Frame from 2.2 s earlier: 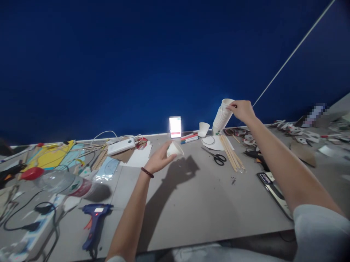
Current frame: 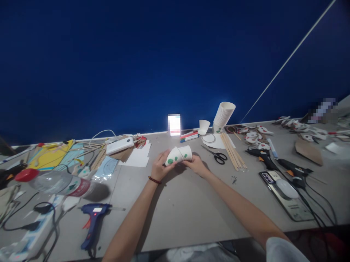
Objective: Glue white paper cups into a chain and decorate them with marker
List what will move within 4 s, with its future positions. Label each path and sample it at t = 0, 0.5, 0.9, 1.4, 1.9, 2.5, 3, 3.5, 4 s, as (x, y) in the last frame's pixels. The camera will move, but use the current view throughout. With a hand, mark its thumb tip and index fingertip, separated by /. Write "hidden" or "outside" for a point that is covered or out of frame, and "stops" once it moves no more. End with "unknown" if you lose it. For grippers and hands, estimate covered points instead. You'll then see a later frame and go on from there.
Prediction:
white paper cup with green print: (173, 158) (167, 166) (164, 164) (163, 164) (163, 166) (162, 169) (165, 169) (165, 169) (170, 164)
white paper cup with green print: (185, 154) (180, 158) (178, 154) (176, 153) (175, 155) (175, 157) (175, 156) (174, 155) (173, 149)
left hand: (175, 161)/(171, 150) (174, 158)/(172, 152) (172, 153)/(175, 148) (172, 151)/(174, 147) (168, 146)/(173, 148) (164, 143)/(172, 144) (179, 158)/(178, 146) (178, 154)/(177, 145) (175, 146)/(172, 142)
right hand: (181, 162)/(181, 161) (178, 167)/(178, 167) (177, 163)/(176, 164) (176, 162)/(175, 163) (176, 165)/(173, 165) (176, 165)/(173, 167) (179, 165)/(176, 166) (177, 165)/(172, 157) (79, 257)/(106, 247)

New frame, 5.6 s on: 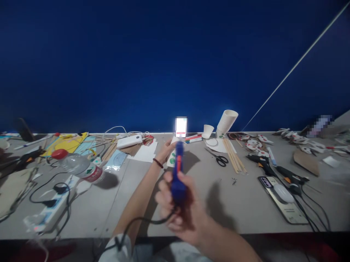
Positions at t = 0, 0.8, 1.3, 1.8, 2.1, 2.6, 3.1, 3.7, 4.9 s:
white paper cup with green print: (175, 159) (172, 159) (168, 156) (171, 161) (172, 161) (173, 160) (173, 161) (173, 161) (171, 164)
white paper cup with green print: (179, 146) (177, 144) (171, 141) (179, 145) (180, 146) (180, 145) (181, 145) (181, 146) (180, 149)
blue hot glue gun: (178, 173) (216, 153) (207, 139) (201, 141) (198, 149) (196, 147) (198, 147) (197, 149) (197, 151)
right hand: (178, 171)/(167, 180) (206, 162)/(203, 155) (200, 143)/(198, 141) (187, 151)/(189, 148) (184, 156)/(184, 143) (183, 153)/(186, 145) (185, 154)/(186, 146) (185, 156)/(187, 147) (184, 160)/(188, 152)

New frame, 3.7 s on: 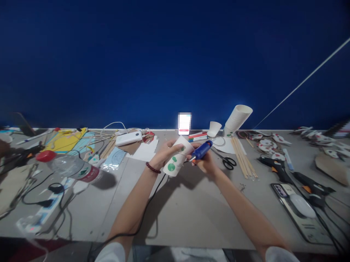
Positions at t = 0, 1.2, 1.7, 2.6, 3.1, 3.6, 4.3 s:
blue hot glue gun: (201, 151) (201, 153) (198, 152) (202, 158) (199, 162) (200, 159) (208, 150)
left hand: (185, 145)/(185, 143) (185, 150)/(187, 140) (184, 151)/(187, 140) (187, 154)/(186, 141) (186, 155)/(185, 143) (185, 149)/(179, 130) (183, 147)/(183, 140)
right hand: (187, 160)/(189, 149) (186, 164)/(191, 154) (183, 162)/(189, 157) (188, 164)/(193, 155) (185, 162)/(193, 162) (188, 164)/(193, 155) (193, 160)/(193, 146)

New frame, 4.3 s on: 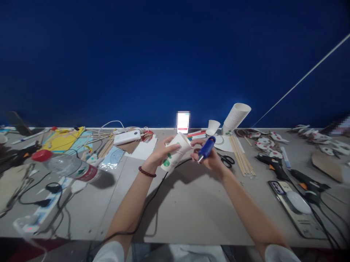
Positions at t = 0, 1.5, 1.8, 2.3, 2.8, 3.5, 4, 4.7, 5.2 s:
white paper cup with green print: (181, 146) (174, 140) stops
left hand: (182, 145)/(181, 138) (169, 143)/(170, 131) stops
right hand: (191, 158)/(192, 145) (201, 155)/(204, 159) (201, 156)/(206, 161) (201, 156)/(208, 160) (202, 157)/(208, 160) (202, 157)/(205, 158) stops

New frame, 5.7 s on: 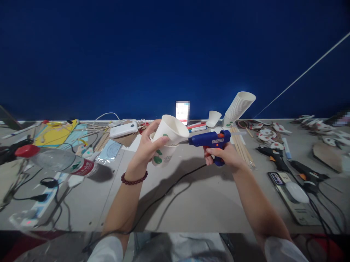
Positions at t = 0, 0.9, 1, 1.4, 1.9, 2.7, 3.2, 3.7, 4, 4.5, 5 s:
left hand: (169, 137)/(168, 123) (168, 137)/(170, 124) (168, 138)/(169, 125) (171, 140)/(171, 125) (168, 138)/(172, 125) (170, 140)/(174, 125) stops
right hand: (201, 150)/(206, 154) (203, 150)/(206, 153) (203, 150)/(206, 153) (205, 150)/(208, 152) (209, 151)/(210, 154) (207, 153)/(210, 154) stops

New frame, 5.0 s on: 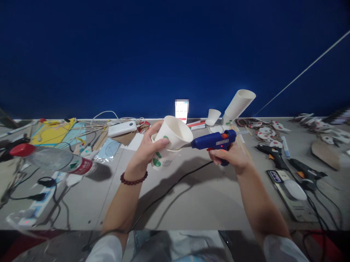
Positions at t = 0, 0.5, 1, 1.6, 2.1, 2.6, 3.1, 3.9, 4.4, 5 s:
white paper cup with green print: (164, 156) (163, 156) (164, 154) (161, 151) (157, 153) (157, 155) (160, 159) (165, 163) stops
white paper cup with green print: (175, 134) (174, 132) (168, 126) (163, 123) (166, 129) (169, 133) (175, 138) (183, 145) stops
blue hot glue gun: (217, 142) (217, 141) (219, 148) (225, 147) (208, 163) (193, 163) (196, 170) stops
left hand: (170, 139)/(173, 125) (167, 138)/(172, 124) (158, 127)/(170, 118) (151, 122)/(165, 117) (160, 139)/(161, 120) (162, 141)/(163, 122) (171, 144)/(174, 128) (182, 149)/(187, 134) (176, 136)/(187, 133) (173, 131)/(187, 131)
right hand: (206, 152)/(212, 154) (207, 150)/(211, 151) (202, 156)/(208, 158) (206, 149)/(207, 148) (200, 162)/(206, 169) (188, 161)/(194, 173) (199, 149)/(207, 156) (185, 163)/(185, 162) (183, 160)/(183, 162) (183, 160)/(184, 160)

